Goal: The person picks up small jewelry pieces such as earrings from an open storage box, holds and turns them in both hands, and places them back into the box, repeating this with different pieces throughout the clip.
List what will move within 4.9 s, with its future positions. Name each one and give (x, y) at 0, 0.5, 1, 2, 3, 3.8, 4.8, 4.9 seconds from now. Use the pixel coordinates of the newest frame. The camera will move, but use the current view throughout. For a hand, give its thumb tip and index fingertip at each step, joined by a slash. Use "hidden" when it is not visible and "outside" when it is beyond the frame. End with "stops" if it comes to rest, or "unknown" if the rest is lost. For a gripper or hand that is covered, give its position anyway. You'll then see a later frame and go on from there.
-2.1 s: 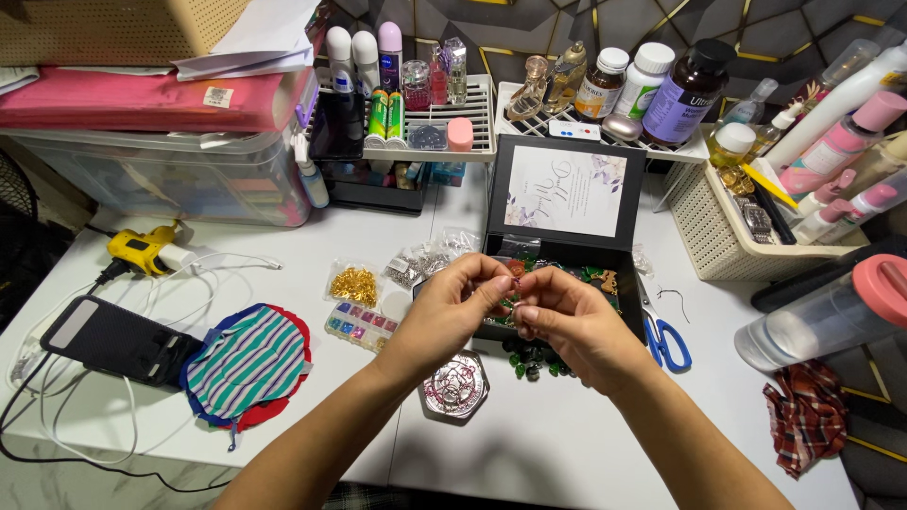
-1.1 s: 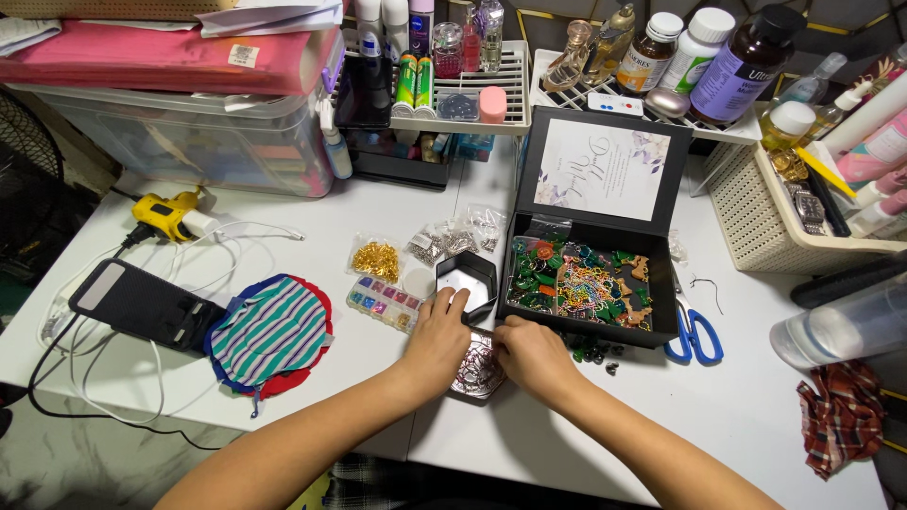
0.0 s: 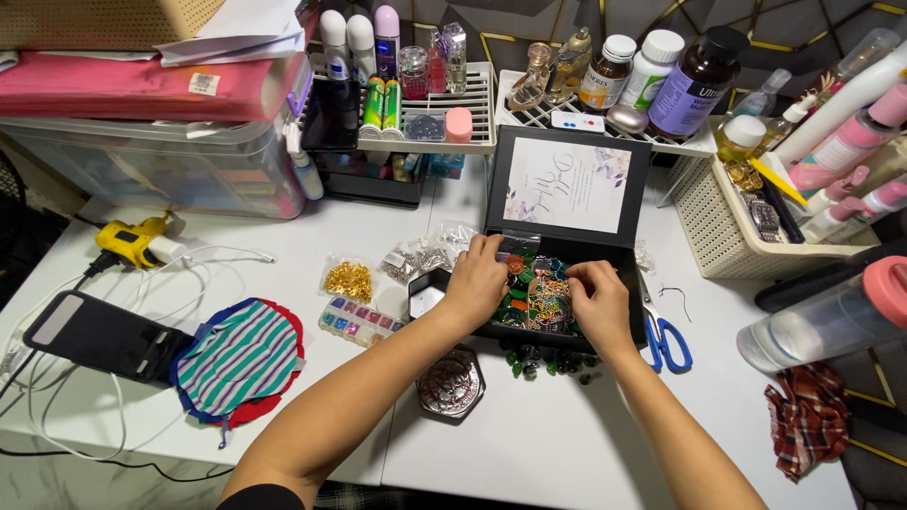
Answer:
small pink wire earring: hidden hidden hidden hidden (550, 278) (527, 305) (530, 324) (529, 323)
left hand: (502, 292)/(497, 279) (508, 277)/(503, 269) (503, 277)/(500, 271) (529, 270)/(522, 271) (546, 281)/(540, 280) (508, 303)/(514, 303) (518, 315)/(520, 317) (518, 315)/(522, 318)
right hand: (571, 281)/(570, 275) (554, 296)/(551, 288) (546, 303)/(546, 295) (567, 281)/(559, 286) (579, 273)/(576, 270) (546, 312)/(539, 309) (543, 326)/(541, 312) (547, 319)/(547, 306)

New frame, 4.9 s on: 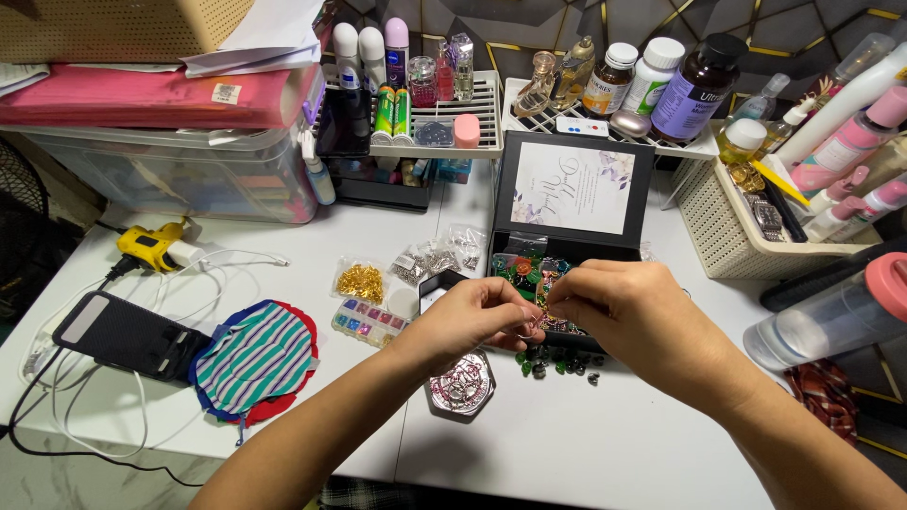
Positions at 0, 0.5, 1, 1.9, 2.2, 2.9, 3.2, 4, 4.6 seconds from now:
small pink wire earring: (540, 317) (540, 317) (561, 312) (551, 297) (544, 299) (536, 303) (531, 305) (530, 296) (527, 298)
left hand: (528, 311)/(532, 315) (539, 308)/(541, 310) (552, 322)/(552, 304) (539, 304)/(543, 301) (521, 293)/(521, 271) (526, 298)/(519, 273) (519, 300)/(516, 272) (521, 287)/(504, 274) (524, 286)/(507, 271)
right hand: (558, 312)/(557, 300) (548, 328)/(549, 316) (575, 305)/(572, 290) (564, 297)/(559, 292) (572, 295)/(571, 293) (553, 305)/(545, 297) (546, 306)/(544, 293) (540, 302)/(552, 276) (533, 308)/(552, 279)

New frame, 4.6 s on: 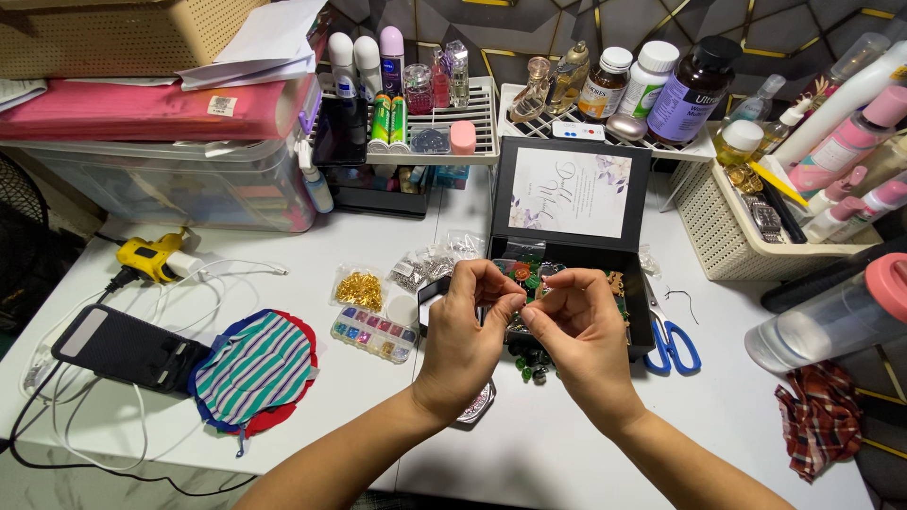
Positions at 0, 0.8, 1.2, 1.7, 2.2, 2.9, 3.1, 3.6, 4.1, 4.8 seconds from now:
small pink wire earring: (523, 305) (516, 307) (486, 334) (480, 379) (472, 370) hidden hidden hidden hidden hidden
left hand: (519, 292)/(501, 278) (510, 310)/(511, 295) (478, 340)/(483, 332) (479, 376)/(484, 372) (470, 369)/(473, 361) (483, 304)/(482, 299) (511, 294)/(506, 289) (520, 305)/(508, 289) (515, 289)/(510, 286) (510, 299)/(504, 300)
right hand: (529, 315)/(548, 285) (523, 314)/(527, 298) (516, 333)/(513, 326) (519, 351)/(514, 347) (516, 357)/(513, 356) (559, 291)/(560, 283) (561, 295)/(558, 288) (591, 291)/(586, 289) (580, 303)/(579, 300) (576, 300)/(581, 301)

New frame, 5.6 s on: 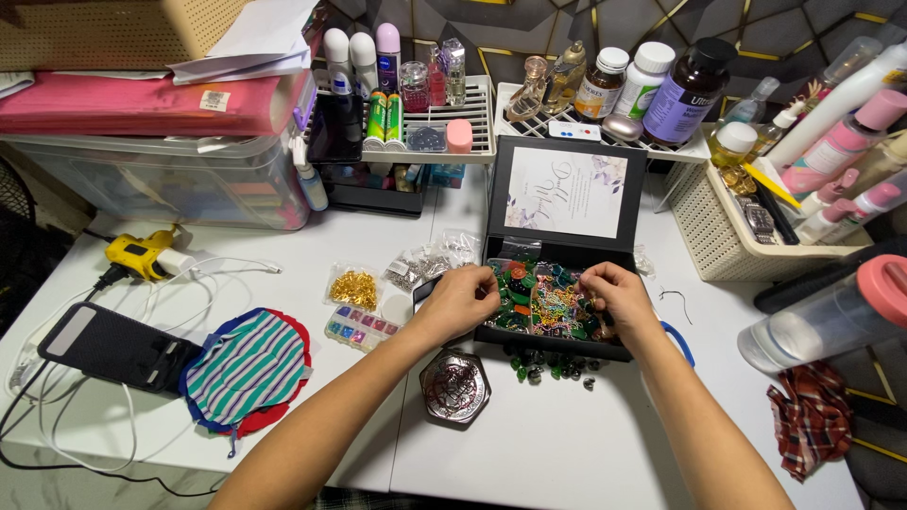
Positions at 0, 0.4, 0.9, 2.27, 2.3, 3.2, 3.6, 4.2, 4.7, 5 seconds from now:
small pink wire earring: hidden (561, 292) (566, 283) (546, 318) (546, 318) (552, 320) (547, 317) (548, 314) (550, 311) (542, 302)
left hand: (496, 295)/(490, 292) (501, 289)/(495, 286) (511, 292)/(502, 293) (537, 314)/(544, 315) (537, 314)/(542, 313) (544, 321)/(552, 318) (546, 320)/(547, 321) (538, 313)/(538, 310) (539, 299)/(543, 276) (528, 293)/(531, 274)
right hand: (585, 276)/(582, 280) (562, 292)/(565, 302) (565, 281)/(573, 288) (555, 326)/(564, 320) (554, 326)/(564, 319) (567, 322)/(568, 315) (558, 327)/(559, 314) (553, 312)/(552, 317) (561, 324)/(563, 328) (564, 309)/(550, 310)

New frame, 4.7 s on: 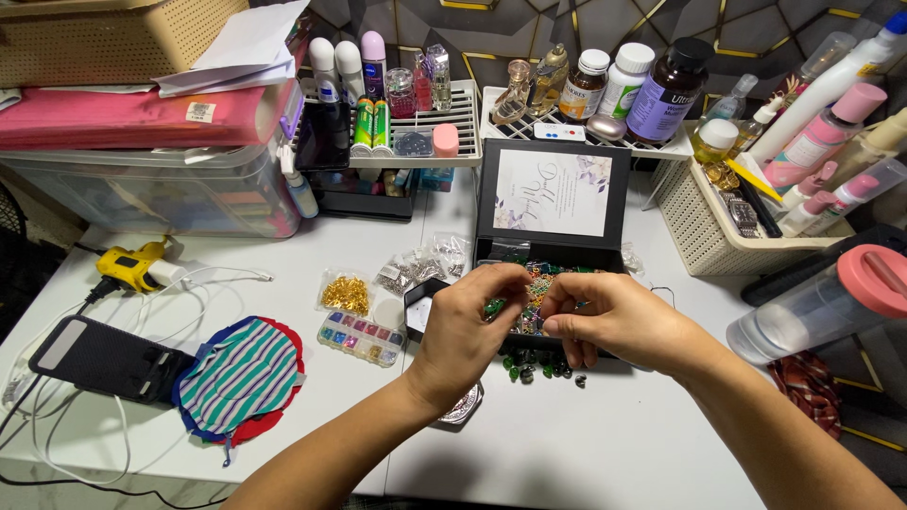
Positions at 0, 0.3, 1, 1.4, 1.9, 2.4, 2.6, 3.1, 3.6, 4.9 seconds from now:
small pink wire earring: (536, 312) (527, 304) (527, 306) (527, 305) (529, 300) (528, 300) (527, 302) (520, 319) (521, 306) (448, 381)
left hand: (523, 301)/(527, 277) (513, 295)/(515, 276) (511, 299)/(509, 279) (512, 293)/(505, 280) (520, 295)/(501, 270) (519, 297)/(501, 272) (521, 299)/(502, 273) (510, 309)/(498, 297) (504, 304)/(510, 286) (442, 386)/(453, 375)
right hand: (547, 324)/(550, 328) (548, 309)/(535, 311) (547, 309)/(536, 305) (544, 309)/(537, 300) (538, 307)/(546, 283) (529, 308)/(539, 288) (529, 311)/(538, 290) (534, 324)/(543, 308) (534, 306)/(533, 293) (511, 344)/(503, 342)

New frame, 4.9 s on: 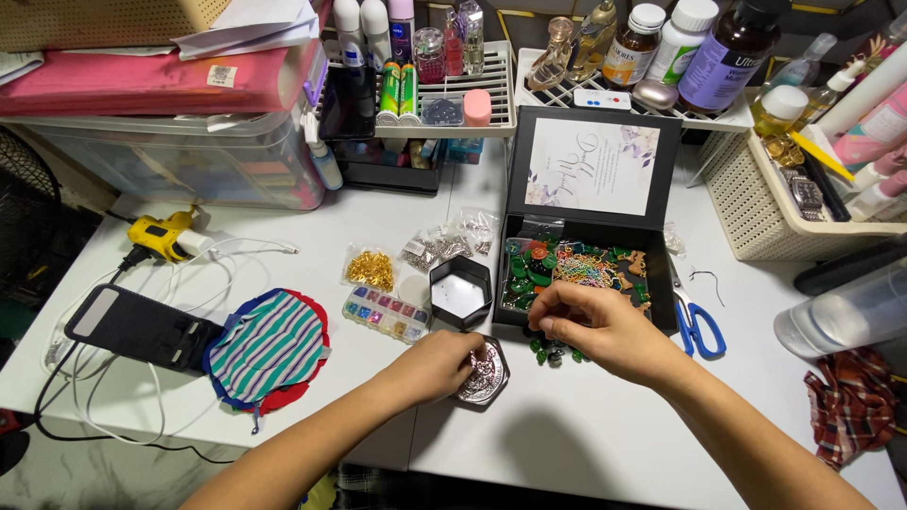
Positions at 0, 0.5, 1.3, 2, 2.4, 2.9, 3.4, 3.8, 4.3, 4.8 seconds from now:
small pink wire earring: (473, 360) (460, 347) hidden hidden hidden hidden hidden hidden hidden hidden
left hand: (468, 365)/(479, 354) (455, 358)/(459, 339) (495, 311)/(490, 306) (511, 296)/(506, 291) (506, 299)/(500, 294) (494, 300)/(490, 297) (505, 264)/(506, 261) (518, 267)/(520, 266) (517, 296)/(513, 280) (517, 284)/(513, 282)
right hand: (544, 327)/(535, 323) (541, 332)/(533, 330) (619, 276)/(613, 272) (593, 282)/(594, 274) (597, 277)/(599, 272) (614, 252)/(604, 246) (614, 251)/(607, 242) (608, 267)/(597, 262) (604, 268)/(594, 265) (606, 260)/(594, 261)

